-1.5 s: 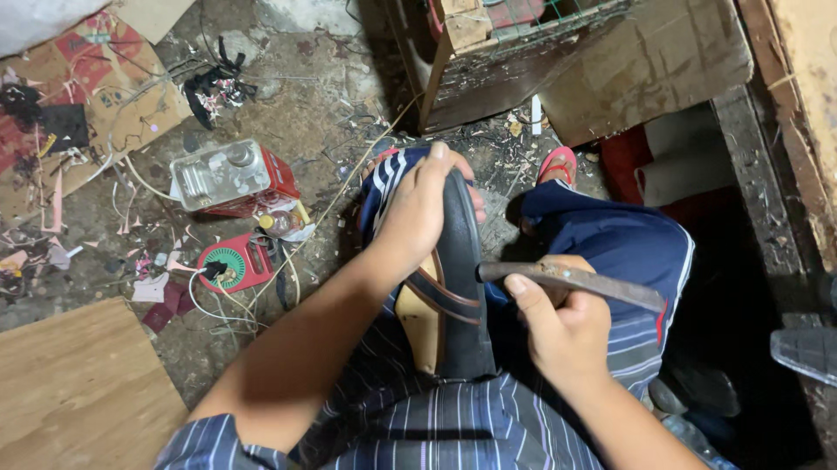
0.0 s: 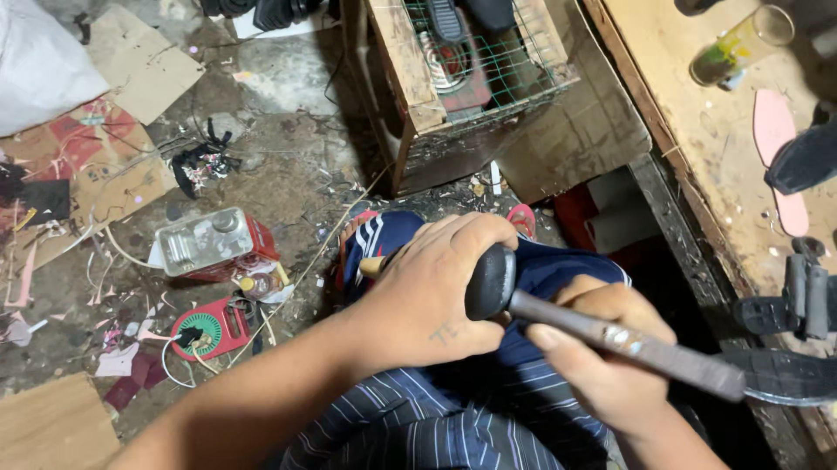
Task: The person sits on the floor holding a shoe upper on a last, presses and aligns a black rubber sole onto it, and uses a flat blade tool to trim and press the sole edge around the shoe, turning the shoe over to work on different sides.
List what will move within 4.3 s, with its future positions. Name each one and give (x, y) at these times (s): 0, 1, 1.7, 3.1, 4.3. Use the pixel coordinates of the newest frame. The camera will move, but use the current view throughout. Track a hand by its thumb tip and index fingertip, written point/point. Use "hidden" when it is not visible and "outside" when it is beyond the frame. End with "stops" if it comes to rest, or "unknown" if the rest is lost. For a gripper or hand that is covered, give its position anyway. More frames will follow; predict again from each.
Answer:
cobbler's hammer with wooden handle: (620, 341) (604, 383) (611, 411) (582, 381) (546, 412)
black strapped shoe on last, with sole: (468, 277) (442, 316) (466, 332) (459, 339) (415, 356)
left hand: (496, 325)/(511, 239) (490, 349)/(499, 300) (503, 390)/(508, 309) (446, 324)/(418, 275) (465, 428)/(489, 350)
right hand: (536, 333)/(566, 328) (515, 371)/(565, 373) (549, 398)/(589, 388) (553, 377)/(557, 364) (509, 444)/(533, 379)

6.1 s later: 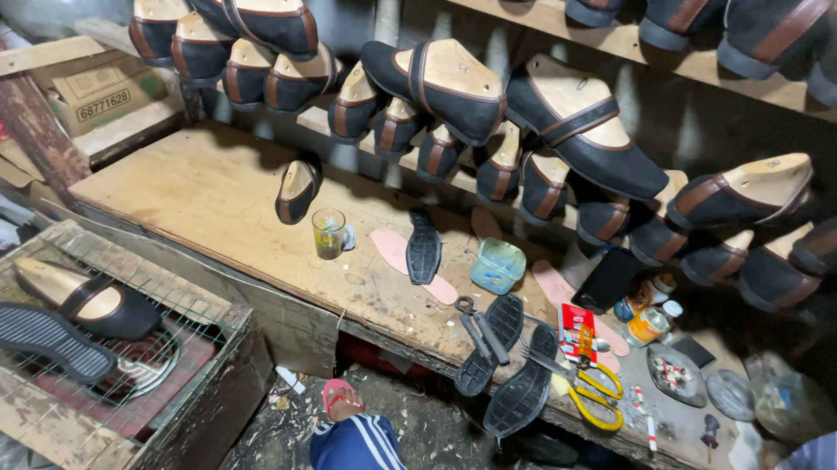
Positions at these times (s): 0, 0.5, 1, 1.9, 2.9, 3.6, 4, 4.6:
black strapped shoe upper on wooden last: (86, 299) (86, 299) (86, 299) (43, 290) outside outside outside outside
black strapped shoe upper on wooden last: hidden hidden hidden (294, 406) (130, 282) (76, 297) stops

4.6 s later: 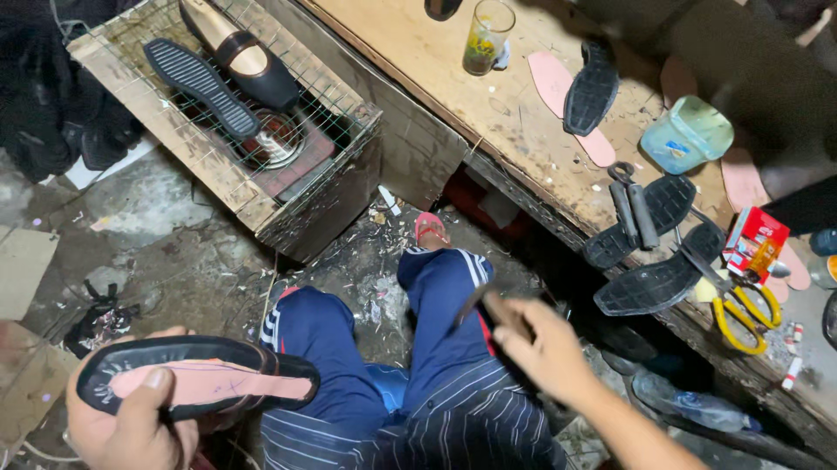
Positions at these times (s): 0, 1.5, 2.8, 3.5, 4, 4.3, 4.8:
cobbler's hammer with wooden handle: (504, 317) (508, 164) stops
black strapped shoe upper on wooden last: (196, 381) (374, 362) (374, 362) (374, 362) (374, 362) (374, 362) (343, 390)
black ribbed rubber sole: (201, 87) (201, 87) (197, 85) (162, 306) (203, 328) (264, 300) (434, 334)
black ribbed rubber sole: (591, 89) (581, 60) (416, 235) (157, 43) (183, 84) (210, 112) (210, 112)
left hand: (162, 382)/(144, 352) (291, 300)/(275, 270) (262, 121)/(208, 93) (173, 306)/(103, 259) (236, 348)/(228, 315) (273, 359)/(263, 318) (281, 414)/(262, 386)
right hand: (501, 335)/(506, 308) (575, 63)/(592, 55) (419, 248)/(412, 227) (190, 82)/(183, 70) (213, 119)/(222, 117) (257, 284)/(264, 297) (459, 308)/(400, 315)

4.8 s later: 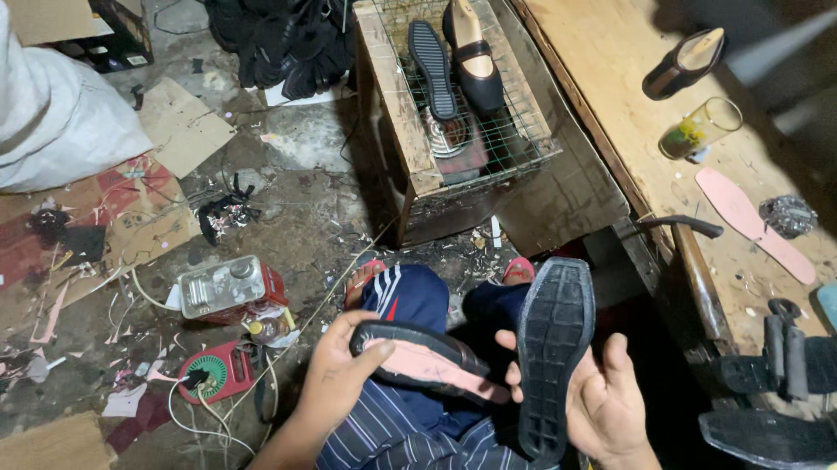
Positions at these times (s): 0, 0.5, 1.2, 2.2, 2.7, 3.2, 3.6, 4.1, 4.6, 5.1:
black strapped shoe upper on wooden last: (425, 363) (369, 322) (369, 310) (372, 314) (369, 324) (359, 298) (350, 307) (452, 342) (468, 347) (471, 349)
black ribbed rubber sole: (553, 355) (453, 406) (355, 356) (351, 354) (351, 363) (348, 291) (337, 299) (447, 371) (472, 377) (480, 378)
left hand: (390, 348)/(382, 316) (386, 322)/(371, 280) (346, 333)/(361, 274) (367, 328)/(364, 281) (355, 317)/(356, 279) (301, 216)/(303, 207) (299, 243)/(286, 228) (385, 358)/(386, 317) (436, 382)/(424, 331) (447, 379)/(427, 343)
right hand: (615, 340)/(542, 319) (486, 384)/(467, 356) (420, 337)/(411, 319) (415, 337)/(407, 322) (411, 340)/(402, 325) (410, 350)/(410, 294) (405, 363)/(411, 304) (530, 406)/(533, 389) (528, 395)/(532, 379) (519, 401)/(527, 384)

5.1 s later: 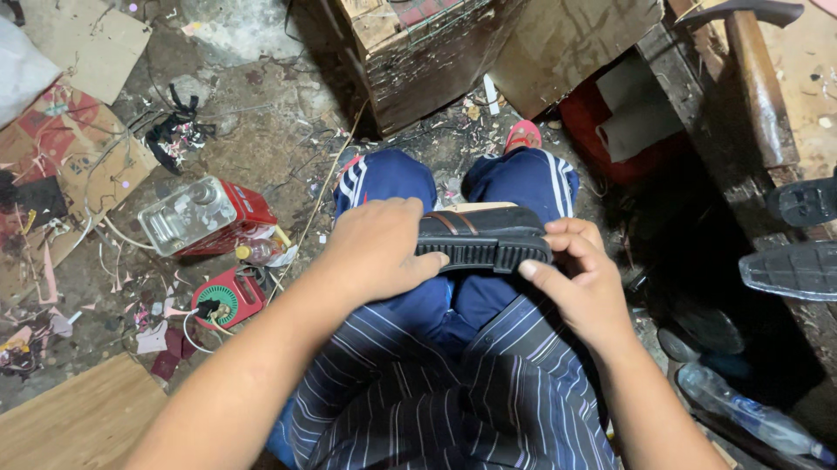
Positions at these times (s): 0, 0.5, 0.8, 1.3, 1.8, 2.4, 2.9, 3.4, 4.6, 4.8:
black strapped shoe upper on wooden last: (471, 226) (539, 265) (459, 267) (445, 244) (449, 252) (449, 251) (436, 270) (382, 264) stops
black ribbed rubber sole: (471, 255) (527, 322) (481, 350) (459, 275) (462, 281) (453, 293) (441, 295) (389, 278) (371, 277) (375, 274)
left hand: (440, 263)/(411, 228) (469, 272)/(470, 237) (432, 193)/(474, 157) (435, 155)/(466, 173) (446, 171)/(471, 187) (481, 282)/(479, 217) (459, 287)/(448, 232) (381, 269)/(369, 223) (377, 274)/(368, 236) (374, 269)/(364, 241)
right hand: (528, 271)/(535, 252) (565, 341)/(569, 304) (507, 369)/(499, 329) (484, 245)/(493, 216) (491, 248)/(501, 221) (482, 271)/(492, 248) (464, 289)/(472, 259) (396, 282)/(388, 241) (385, 283)/(391, 260) (382, 274)/(381, 246)

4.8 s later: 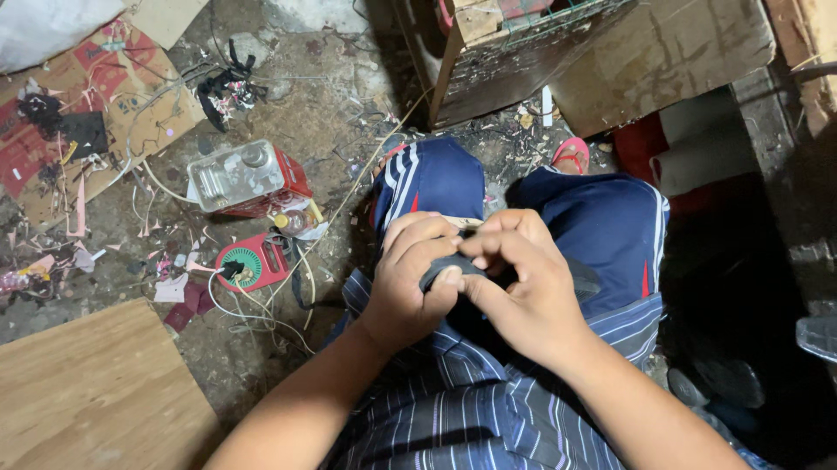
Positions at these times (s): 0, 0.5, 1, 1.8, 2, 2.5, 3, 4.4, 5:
black strapped shoe upper on wooden last: (464, 265) (515, 243) (522, 242) (508, 247) (510, 246) (515, 237) (540, 237) (535, 243) (537, 250)
black ribbed rubber sole: (458, 279) (506, 269) (510, 266) (498, 274) (496, 272) (502, 264) (537, 267) (555, 270) (564, 272)
left hand: (456, 273)/(451, 243) (461, 245)/(463, 219) (463, 241)/(466, 217) (480, 270)/(473, 224) (482, 271)/(478, 227) (481, 254)/(476, 223) (527, 272)/(523, 212) (562, 290)/(571, 230) (574, 297)/(560, 242)
right hand: (464, 280)/(472, 252) (535, 286)/(557, 247) (532, 274)/(554, 269) (517, 279)/(521, 252) (502, 276)/(514, 256) (515, 262)/(544, 210) (559, 266)/(575, 244) (577, 272)/(605, 248) (588, 276)/(620, 254)

